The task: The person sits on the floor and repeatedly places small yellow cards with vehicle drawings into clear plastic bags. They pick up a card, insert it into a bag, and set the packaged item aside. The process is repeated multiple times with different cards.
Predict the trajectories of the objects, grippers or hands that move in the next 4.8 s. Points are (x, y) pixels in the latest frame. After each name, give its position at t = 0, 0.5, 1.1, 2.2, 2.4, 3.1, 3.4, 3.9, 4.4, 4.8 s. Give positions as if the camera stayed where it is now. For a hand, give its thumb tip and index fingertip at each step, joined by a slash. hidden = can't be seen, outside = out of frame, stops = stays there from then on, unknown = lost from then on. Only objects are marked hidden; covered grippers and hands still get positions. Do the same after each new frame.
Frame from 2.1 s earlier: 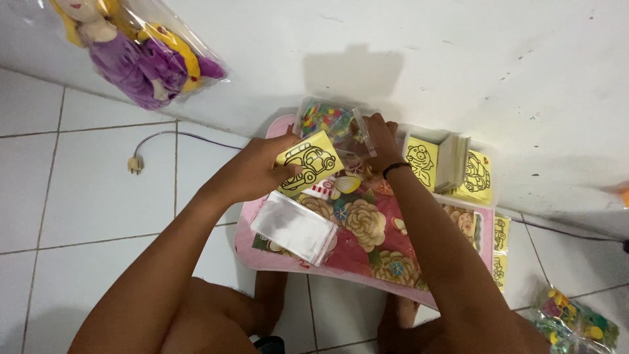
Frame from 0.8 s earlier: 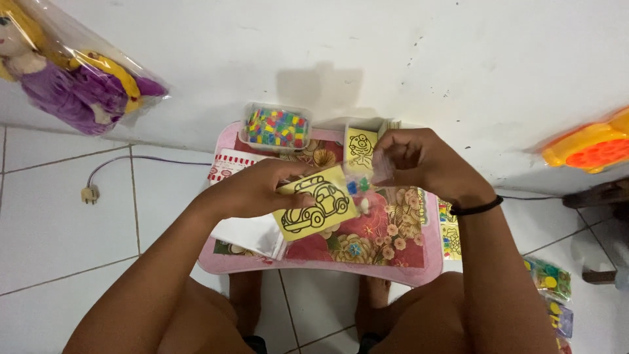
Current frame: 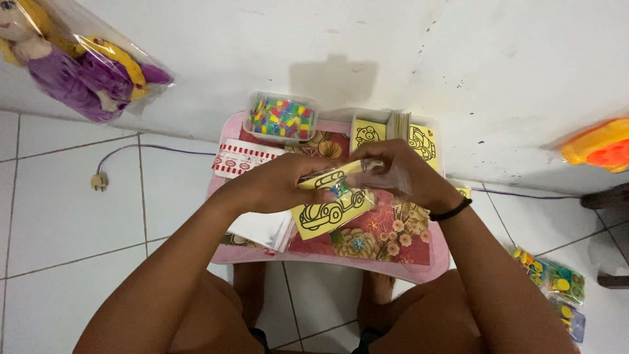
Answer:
yellow card with car drawing: (330, 201) (331, 196) (333, 194) (334, 189) (334, 188) (330, 186) (319, 180) (280, 151) (259, 163) (254, 165)
clear plastic bag with colorful pieces: (366, 181) (369, 183) (369, 180) (366, 176) (366, 176) (361, 174) (348, 165) (306, 130) (287, 146) (283, 149)
left hand: (333, 194)/(347, 171) (323, 187)/(344, 163) (324, 183)/(342, 157) (327, 184)/(342, 156) (329, 184)/(342, 156) (322, 184)/(337, 159) (310, 176)/(326, 149) (274, 151)/(281, 129) (250, 161)/(263, 143) (244, 167)/(258, 148)
right hand: (355, 186)/(342, 167) (364, 177)/(359, 173) (350, 185)/(343, 171) (343, 170)/(348, 173) (338, 175)/(341, 176) (330, 173)/(338, 171) (334, 167)/(340, 165) (355, 149)/(354, 146) (324, 162)/(334, 156) (333, 161)/(344, 159)

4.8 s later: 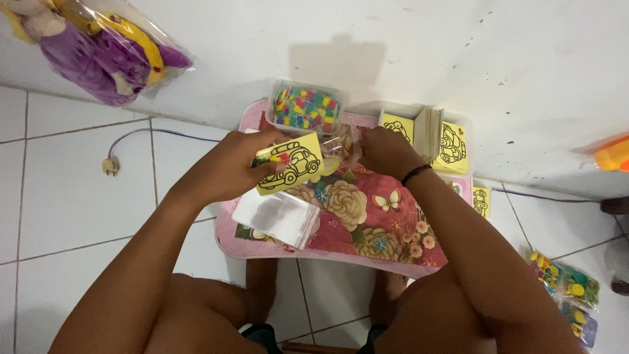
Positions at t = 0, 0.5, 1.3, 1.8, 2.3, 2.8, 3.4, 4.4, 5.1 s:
yellow card with car drawing: (289, 163) (301, 165) (372, 178) (396, 183) (388, 183) (386, 179) (381, 180) (381, 185) (385, 187)
clear plastic bag with colorful pieces: (321, 148) (335, 149) (400, 160) (421, 153) (423, 161) (413, 164) (411, 161) (410, 174) (412, 175)
left hand: (280, 165)/(294, 145) (295, 165)/(305, 148) (371, 176)/(378, 159) (394, 178)/(401, 155) (389, 178)/(394, 154) (385, 181)/(385, 151) (378, 190)/(381, 153) (386, 194)/(388, 162) (387, 196)/(389, 166)
right hand: (360, 157)/(371, 155) (376, 138)/(377, 136) (437, 147)/(430, 145) (455, 150)/(451, 146) (436, 166)/(433, 157) (422, 167)/(421, 157) (424, 169)/(424, 155) (408, 182)/(411, 183) (405, 180)/(408, 185)

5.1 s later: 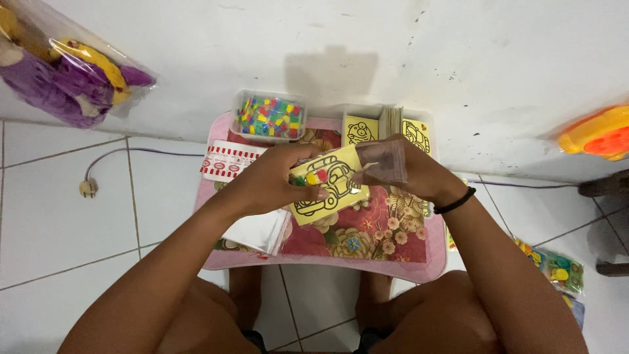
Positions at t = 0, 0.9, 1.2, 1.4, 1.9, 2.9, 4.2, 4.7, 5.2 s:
yellow card with car drawing: (327, 185) (329, 184) (329, 184) (328, 184) (328, 184) (327, 184) (345, 156) (347, 177) (341, 182)
clear plastic bag with colorful pieces: (352, 171) (354, 171) (354, 171) (351, 171) (351, 171) (349, 172) (351, 141) (347, 161) (342, 164)
left hand: (326, 193)/(332, 164) (326, 188)/(331, 161) (332, 196)/(325, 150) (330, 189)/(335, 164) (329, 187)/(334, 164) (323, 186)/(327, 160) (328, 154)/(334, 137) (315, 145)/(310, 128) (311, 144)/(298, 119)
right hand: (344, 177)/(350, 181) (351, 175)/(351, 171) (347, 180)/(346, 185) (345, 176)/(348, 168) (343, 179)/(348, 169) (340, 182)/(350, 172) (380, 126)/(379, 139) (374, 148)/(366, 151) (367, 153)/(361, 157)

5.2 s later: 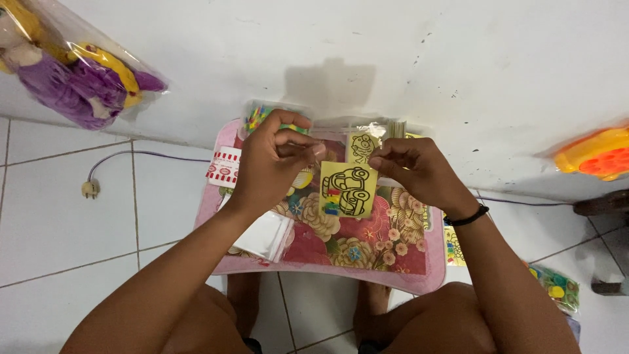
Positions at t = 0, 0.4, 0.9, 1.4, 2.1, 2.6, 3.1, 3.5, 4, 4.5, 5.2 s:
yellow card with car drawing: (348, 190) (344, 194) (355, 187) (345, 169) (350, 162) (351, 178) (347, 176) (343, 158) (343, 158) (344, 163) (379, 161)
clear plastic bag with colorful pieces: (349, 172) (346, 174) (355, 170) (345, 155) (350, 159) (349, 178) (345, 176) (341, 158) (341, 158) (342, 163) (376, 161)
left hand: (321, 152)/(309, 128) (315, 137)/(303, 117) (321, 150)/(320, 125) (319, 154)/(326, 130) (322, 162)/(323, 156) (324, 165)/(322, 158) (319, 164)/(318, 154) (315, 150)/(308, 142) (315, 153)/(309, 143) (319, 154)/(312, 145) (334, 166)/(336, 154)
right hand: (373, 162)/(367, 166) (375, 163)/(367, 166) (384, 154)/(379, 160) (378, 149)/(371, 130) (371, 155)/(368, 142) (370, 154)/(373, 125) (368, 155)/(371, 125) (365, 165)/(363, 130) (368, 160)/(363, 137) (368, 153)/(363, 154) (404, 150)/(402, 151)

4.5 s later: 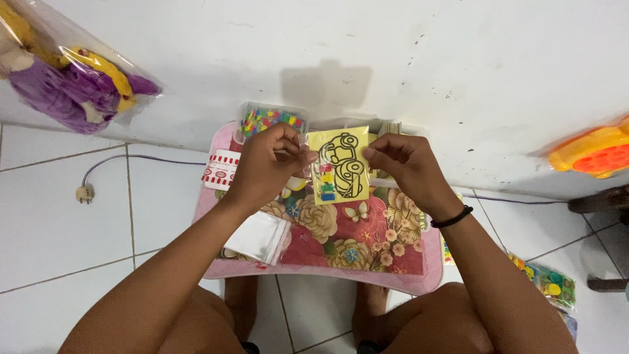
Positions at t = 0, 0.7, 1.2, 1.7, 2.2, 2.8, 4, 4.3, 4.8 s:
yellow card with car drawing: (339, 165) (374, 163) (445, 170) (484, 211) (470, 242) (452, 245) (451, 242) (451, 242) hidden
clear plastic bag with colorful pieces: (337, 165) (372, 163) (444, 169) (483, 210) (470, 242) (452, 245) (451, 242) (451, 242) hidden
left hand: (314, 156)/(307, 148) (329, 168)/(332, 156) (367, 201)/(373, 197) (426, 221)/(438, 214) (465, 224)/(470, 226) (455, 222)/(457, 226) (438, 217)/(440, 214) (385, 213)/(396, 199) (299, 230)/(299, 217)
right hand: (363, 155)/(358, 156) (399, 151)/(397, 152) (469, 164)/(468, 167) (509, 209)/(508, 218) (488, 237)/(486, 237) (465, 240)/(472, 235) (453, 216)/(450, 212) (436, 193)/(427, 189) (321, 219)/(318, 205)

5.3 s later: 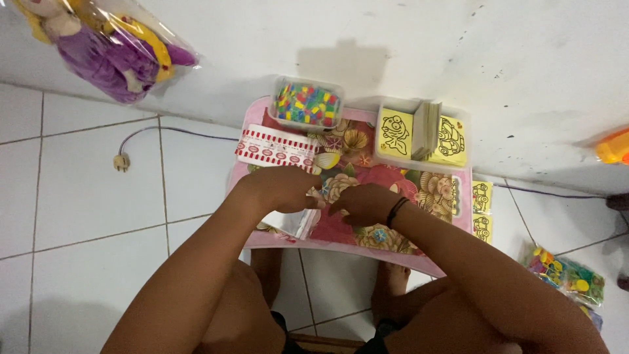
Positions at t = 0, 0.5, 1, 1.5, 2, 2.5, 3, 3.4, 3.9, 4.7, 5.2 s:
empty clear plastic bag: (292, 218) (292, 218) (302, 219) (301, 219) (295, 221) (295, 219) (347, 171) (416, 170) (468, 176) (466, 183) (483, 177)
left hand: (318, 201)/(320, 191) (328, 210)/(329, 195) (337, 209)/(331, 195) (335, 208)/(332, 193) (327, 202)/(331, 194) (328, 204)/(331, 191) (358, 133)/(345, 158) (374, 177)/(369, 160) (381, 162)/(379, 160) (390, 174)/(371, 167) (386, 176)/(380, 169)
right hand: (343, 218)/(331, 213) (345, 223)/(350, 216) (321, 202)/(324, 206) (321, 202)/(326, 206) (328, 226)/(327, 224) (338, 230)/(338, 226) (367, 172)/(357, 163) (398, 147)/(391, 151) (417, 163)/(410, 159) (422, 153)/(418, 146) (426, 166)/(403, 158)

